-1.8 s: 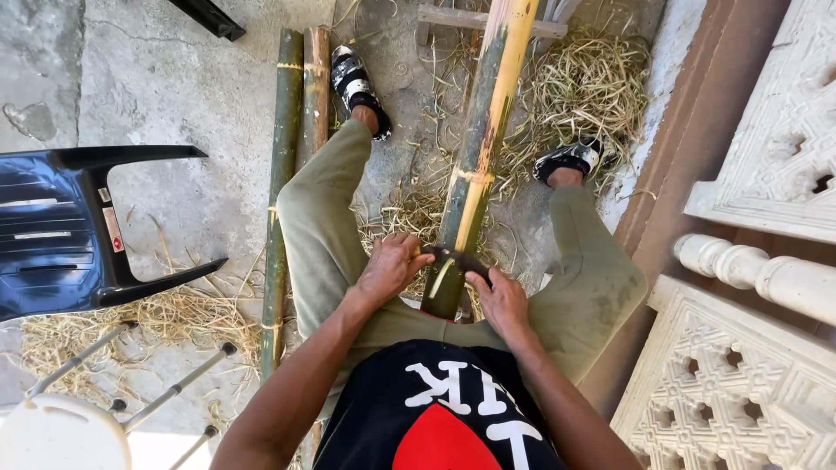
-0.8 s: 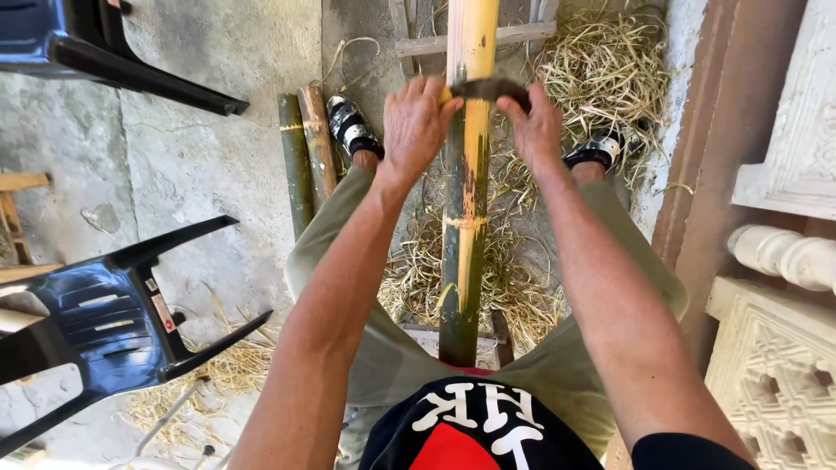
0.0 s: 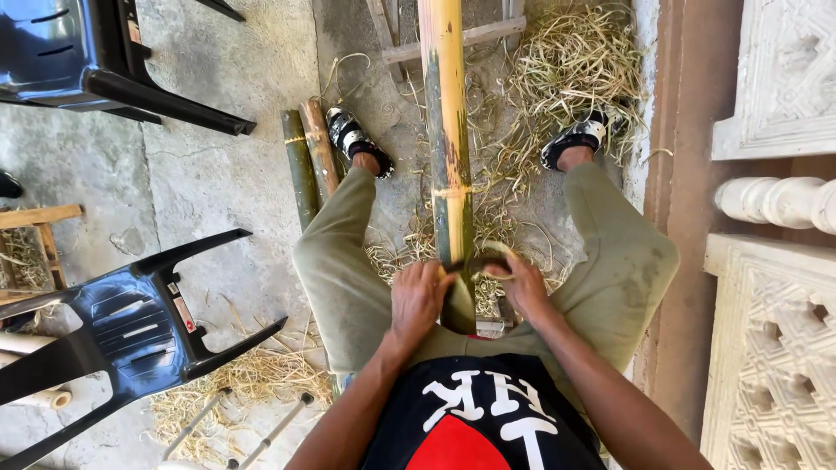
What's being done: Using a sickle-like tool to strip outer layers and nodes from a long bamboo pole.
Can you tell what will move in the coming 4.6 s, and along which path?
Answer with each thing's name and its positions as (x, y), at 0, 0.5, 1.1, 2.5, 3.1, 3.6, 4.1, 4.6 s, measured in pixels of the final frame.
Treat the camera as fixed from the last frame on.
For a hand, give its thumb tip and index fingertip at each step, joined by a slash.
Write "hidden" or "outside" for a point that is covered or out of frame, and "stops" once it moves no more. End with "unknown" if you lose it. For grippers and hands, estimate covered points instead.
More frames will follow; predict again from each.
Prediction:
curved sickle with yellow handle: (470, 265) (451, 99) (466, 200) (466, 205) (465, 305) (281, 216) (323, 246) (452, 167)
left hand: (450, 278)/(437, 268) (432, 116)/(416, 113) (449, 213)/(433, 212) (447, 218)/(431, 209) (437, 316)/(427, 312) (288, 274)/(293, 268) (310, 292)/(309, 285) (424, 185)/(412, 192)
right hand: (491, 265)/(498, 268) (472, 100)/(486, 106) (485, 201)/(499, 204) (488, 210)/(507, 213) (494, 321)/(515, 324) (427, 260)/(470, 247) (434, 284)/(448, 268) (513, 153)/(534, 128)

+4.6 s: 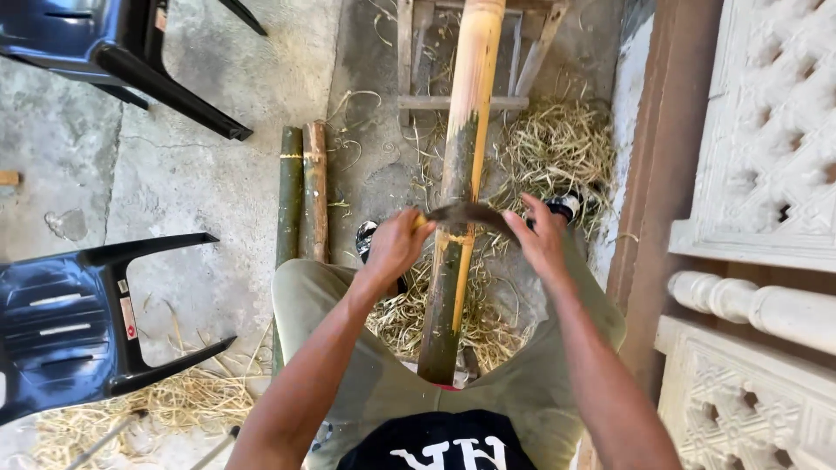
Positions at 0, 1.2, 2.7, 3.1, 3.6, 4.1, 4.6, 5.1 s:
curved sickle with yellow handle: (460, 213) (473, 198) (470, 134) (469, 213) (448, 323) (472, 154) (476, 139) (468, 227)
left hand: (433, 225)/(418, 229) (457, 204)/(440, 197) (457, 139)/(440, 136) (455, 219)/(437, 211) (435, 330)/(422, 318) (457, 156)/(438, 153) (461, 142)/(444, 140) (452, 233)/(438, 223)
right hand: (517, 212)/(536, 193) (486, 207)/(497, 216) (484, 142)/(499, 150) (481, 220)/(491, 223) (459, 334)/(469, 334) (484, 164)/(497, 168) (489, 145)/(505, 152) (478, 236)/(498, 241)

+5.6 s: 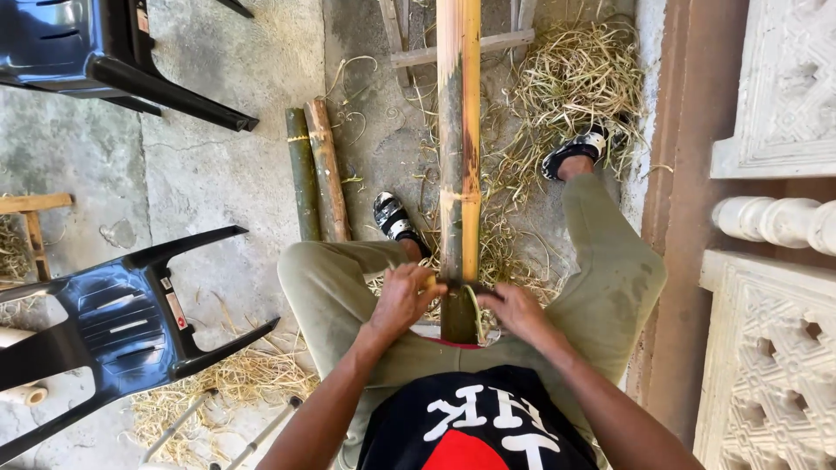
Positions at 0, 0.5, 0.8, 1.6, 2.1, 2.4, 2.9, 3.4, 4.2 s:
curved sickle with yellow handle: (461, 287) (466, 147) (468, 223) (464, 227) (462, 209) (453, 75) (459, 72) (467, 188) (453, 186)
left hand: (445, 295)/(432, 278) (451, 153)/(434, 151) (453, 230)/(436, 227) (446, 237)/(432, 229) (445, 219)/(429, 207) (438, 84)/(421, 85) (446, 78)/(427, 74) (449, 199)/(435, 189) (435, 192)/(422, 186)
right hand: (477, 305)/(495, 315) (481, 152)/(496, 151) (485, 230)/(494, 232) (485, 230)/(498, 239) (481, 217)/(494, 221) (471, 80)/(490, 85) (478, 80)/(501, 83) (483, 196)/(514, 198) (472, 192)/(488, 199)

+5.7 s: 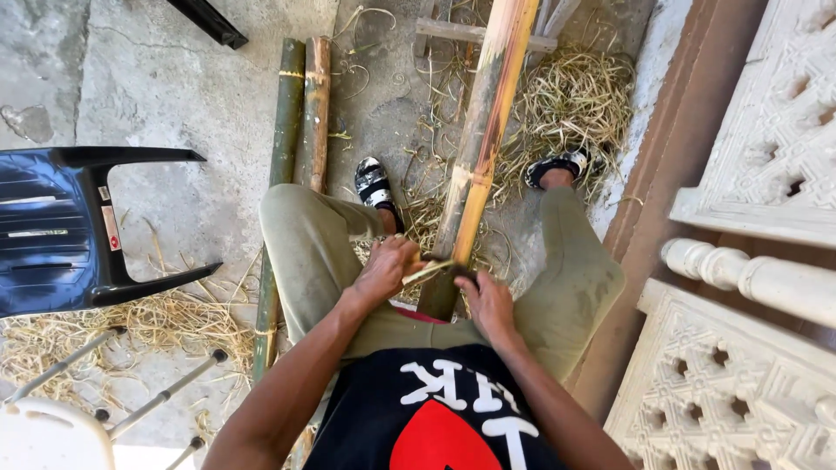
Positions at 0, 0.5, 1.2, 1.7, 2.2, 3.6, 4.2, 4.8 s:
curved sickle with yellow handle: (445, 266) (486, 86) (491, 96) (466, 198) (468, 183) (469, 268) (487, 221) (360, 137)
left hand: (425, 260)/(416, 250) (473, 90)/(458, 88) (476, 101)/(464, 92) (446, 200)/(434, 193) (450, 189)/(437, 181) (455, 265)/(444, 249) (469, 228)/(459, 211) (354, 200)/(337, 195)
right hand: (464, 273)/(479, 281) (504, 93)/(519, 107) (510, 102)/(525, 111) (481, 206)/(496, 214) (482, 193)/(501, 202) (487, 274)/(499, 279) (502, 230)/(513, 235) (512, 216)/(521, 209)

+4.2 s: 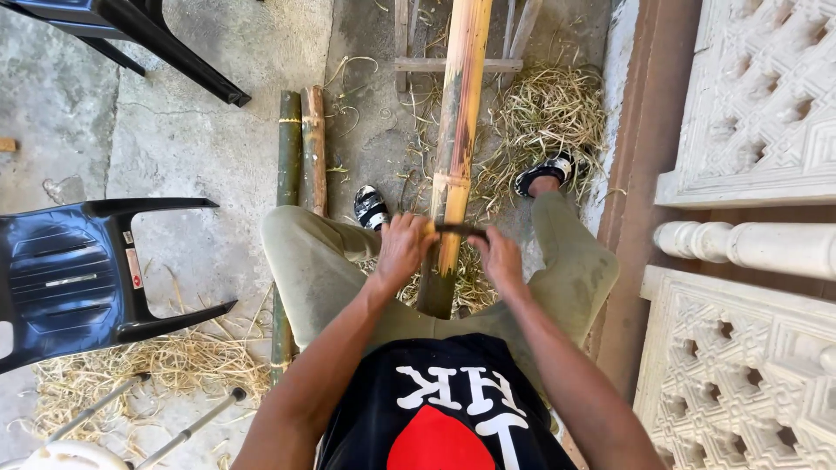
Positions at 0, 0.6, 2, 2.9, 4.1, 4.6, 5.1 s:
curved sickle with yellow handle: (455, 228) (322, 159) (279, 134) (302, 132) (337, 153) (422, 154) (457, 29)
long partly peeled bamboo pole: (457, 137) (457, 137) (448, 96) (449, 112) (452, 123) (447, 144) (447, 144)
left hand: (437, 236)/(426, 222) (322, 216)/(307, 215) (297, 189)/(276, 197) (314, 185)/(291, 187) (323, 201)/(316, 215) (400, 162)/(386, 175) (443, 37)/(427, 41)
right hand: (470, 237)/(483, 241) (479, 222)/(489, 216) (415, 203)/(448, 205) (400, 236)/(455, 224) (408, 235)/(445, 227) (471, 153)/(495, 139) (473, 30)/(493, 40)

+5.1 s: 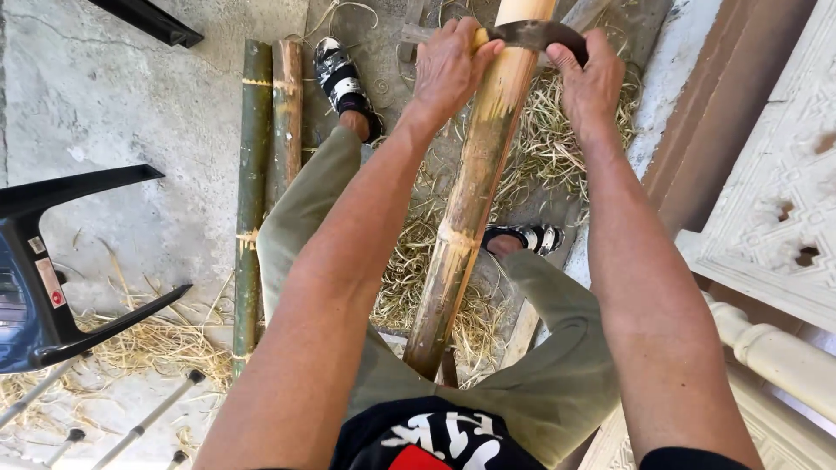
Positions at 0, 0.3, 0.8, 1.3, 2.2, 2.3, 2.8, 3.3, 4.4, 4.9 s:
curved sickle with yellow handle: (522, 34) (509, 89) (487, 185) (454, 293) (514, 108) (508, 141) (483, 235) (458, 286) (493, 192) (462, 282)
left hand: (502, 45)/(476, 42) (489, 100)/(468, 90) (466, 202)/(446, 194) (436, 305)/(415, 296) (498, 118)/(476, 108) (491, 152)/(467, 146) (467, 250)/(446, 244) (444, 300)/(428, 282) (478, 200)/(455, 194) (451, 294)/(432, 283)
right hand: (546, 44)/(567, 54) (534, 99)/(552, 112) (510, 200)/(533, 206) (479, 305)/(493, 304) (537, 118)/(554, 129) (530, 153)/(546, 160) (506, 244)/(521, 248) (481, 299)/(492, 308) (513, 198)/(524, 203) (479, 286)/(493, 293)

